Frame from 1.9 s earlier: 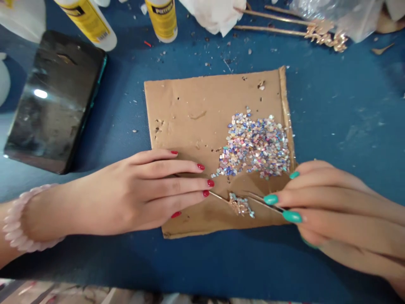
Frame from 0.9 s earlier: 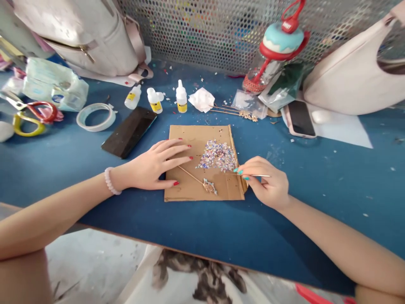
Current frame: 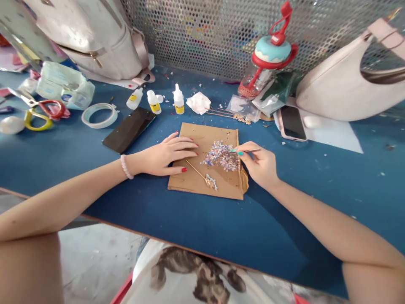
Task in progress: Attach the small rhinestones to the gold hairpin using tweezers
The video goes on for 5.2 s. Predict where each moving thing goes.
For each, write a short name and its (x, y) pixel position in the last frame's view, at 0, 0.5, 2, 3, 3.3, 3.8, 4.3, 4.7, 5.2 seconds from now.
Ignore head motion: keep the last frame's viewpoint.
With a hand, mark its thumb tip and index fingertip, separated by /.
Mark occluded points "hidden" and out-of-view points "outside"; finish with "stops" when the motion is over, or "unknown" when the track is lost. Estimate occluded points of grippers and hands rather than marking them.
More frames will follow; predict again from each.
metal tweezers: (244, 152) (242, 146) (245, 161) (244, 163) (245, 164) (248, 159) (251, 157) (251, 158) (249, 160)
left hand: (185, 167)/(198, 157) (198, 158)/(204, 161) (195, 164)/(200, 167) stops
right hand: (238, 152)/(234, 152) (239, 146)/(236, 147) (238, 161)/(235, 163) (235, 164)/(233, 164) (235, 165)/(233, 165) (240, 159)/(237, 160) (243, 157)/(239, 155) (242, 159)/(239, 160) (241, 160)/(239, 163)

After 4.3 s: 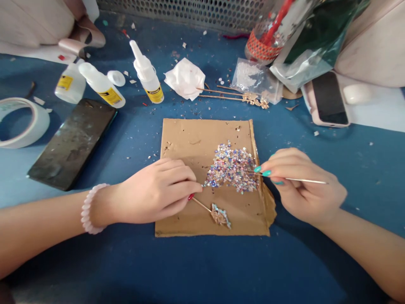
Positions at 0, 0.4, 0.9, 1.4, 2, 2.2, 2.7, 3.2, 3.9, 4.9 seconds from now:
metal tweezers: (286, 178) (286, 181) (284, 185) (287, 184) (288, 174) (292, 169) (296, 172) (282, 171) (284, 171) (287, 170)
right hand: (267, 174)/(264, 175) (268, 179)/(264, 184) (267, 184)/(264, 188) (268, 181)/(264, 186) (268, 171)/(265, 172) (272, 166)/(267, 167) (274, 169)/(271, 170) (263, 168)/(260, 169) (263, 167)/(261, 169) (265, 166)/(263, 167)

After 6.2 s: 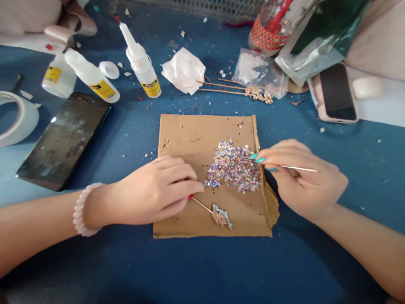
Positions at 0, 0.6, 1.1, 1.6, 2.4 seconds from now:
metal tweezers: (280, 165) (279, 164) (281, 166) (283, 167) (289, 164)

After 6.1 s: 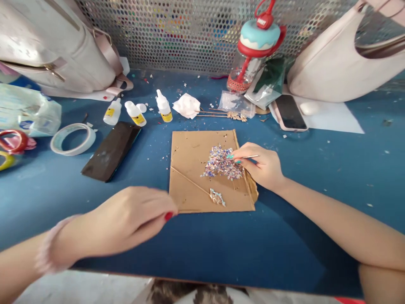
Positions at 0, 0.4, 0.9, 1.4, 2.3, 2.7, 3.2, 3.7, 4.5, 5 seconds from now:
metal tweezers: (242, 158) (243, 163) (247, 159) (248, 158) (250, 164) (247, 161) (247, 162) (244, 166) stops
left hand: (171, 201)/(179, 207) (183, 184)/(194, 187) (180, 188)/(194, 189) (181, 190)/(196, 189) (182, 188)/(196, 187) (183, 187)/(196, 188) (183, 188)/(197, 188) (182, 189)/(197, 188) (184, 189)/(197, 188) (185, 187)/(198, 187)
right hand: (236, 157)/(232, 160) (235, 164)/(231, 165) (240, 160)/(236, 163) (238, 159)/(237, 162) (240, 166)/(237, 167) (238, 163)/(235, 164) (237, 164)/(234, 166) (234, 167)/(231, 168) stops

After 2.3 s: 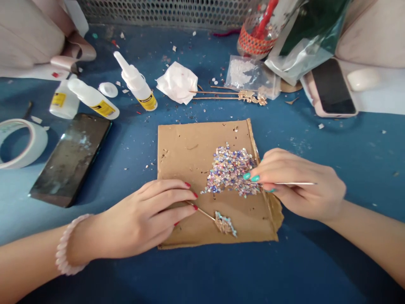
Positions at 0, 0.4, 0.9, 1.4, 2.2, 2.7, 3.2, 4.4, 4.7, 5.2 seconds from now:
metal tweezers: (277, 183) (273, 178) (274, 180) (269, 188) (271, 188) (270, 188) (277, 190) (266, 218) stops
gold hairpin with rhinestones: (212, 218) (213, 219) (212, 218) (212, 218) (212, 219) (212, 219) (210, 210) (210, 206) stops
right hand: (259, 183)/(256, 185) (256, 177)/(253, 182) (255, 178)/(251, 185) (251, 185)/(247, 191) (251, 184)/(249, 190) (252, 186)/(248, 193) (257, 188)/(253, 193) (247, 215)/(244, 217) (251, 215)/(246, 219) (251, 217)/(246, 222)

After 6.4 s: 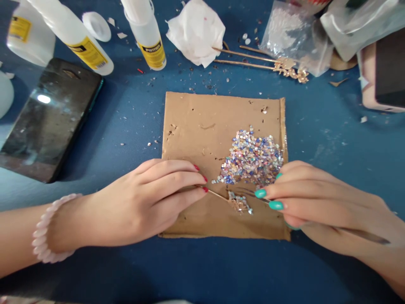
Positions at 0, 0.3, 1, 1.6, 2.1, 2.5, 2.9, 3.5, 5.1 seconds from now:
metal tweezers: (307, 216) (301, 219) (304, 212) (315, 198) (307, 196) (308, 195) (310, 203) (286, 232) (287, 225)
right hand: (281, 212)/(277, 216) (277, 215)/(270, 216) (277, 203)/(273, 206) (280, 190)/(279, 193) (273, 185)/(273, 192) (276, 184)/(270, 194) (284, 199)/(280, 207) (281, 247)/(267, 233) (293, 229)/(277, 228)

